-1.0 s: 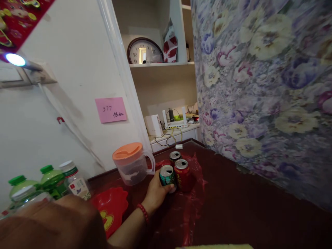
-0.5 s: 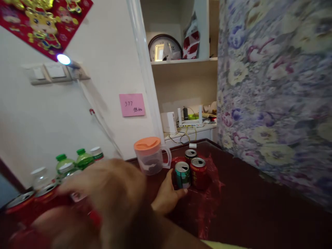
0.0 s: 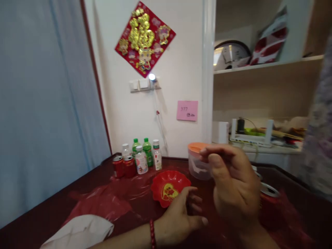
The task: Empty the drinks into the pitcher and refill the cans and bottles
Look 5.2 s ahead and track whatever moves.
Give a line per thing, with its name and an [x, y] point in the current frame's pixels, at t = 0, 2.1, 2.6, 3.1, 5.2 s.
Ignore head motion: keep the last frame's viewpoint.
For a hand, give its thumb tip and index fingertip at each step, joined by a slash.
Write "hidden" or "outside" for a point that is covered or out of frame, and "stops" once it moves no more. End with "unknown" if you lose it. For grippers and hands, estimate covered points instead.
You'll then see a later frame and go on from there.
red drink can: [119, 167] [110, 153] [167, 172] [166, 173] [167, 179]
left hand: [206, 227]/[197, 192] [115, 152]/[111, 148] [168, 173]/[166, 162] [166, 173]/[165, 164] [166, 181]/[167, 168]

